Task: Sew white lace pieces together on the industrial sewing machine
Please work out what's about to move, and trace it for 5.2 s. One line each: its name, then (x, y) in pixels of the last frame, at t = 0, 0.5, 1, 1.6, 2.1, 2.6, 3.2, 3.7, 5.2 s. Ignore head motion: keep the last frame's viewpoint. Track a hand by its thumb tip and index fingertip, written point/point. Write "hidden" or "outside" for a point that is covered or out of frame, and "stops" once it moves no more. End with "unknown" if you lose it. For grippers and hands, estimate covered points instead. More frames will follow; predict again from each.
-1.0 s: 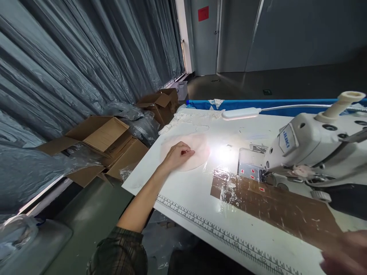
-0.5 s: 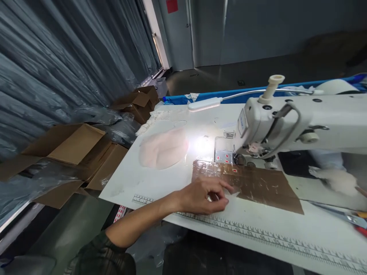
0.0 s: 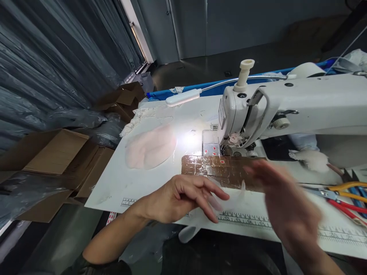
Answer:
sheer pale mesh fabric piece: (211, 206) (209, 170) (218, 170) (215, 165) (216, 166) (221, 175) (210, 201) (212, 178) (220, 173)
left hand: (211, 200)/(222, 224) (187, 171)/(199, 164) (209, 164)/(208, 165) (205, 147)/(200, 150) (205, 147)/(199, 149) (218, 171)/(215, 170) (209, 178)/(208, 180) (213, 165)/(211, 160) (213, 189)/(216, 173)

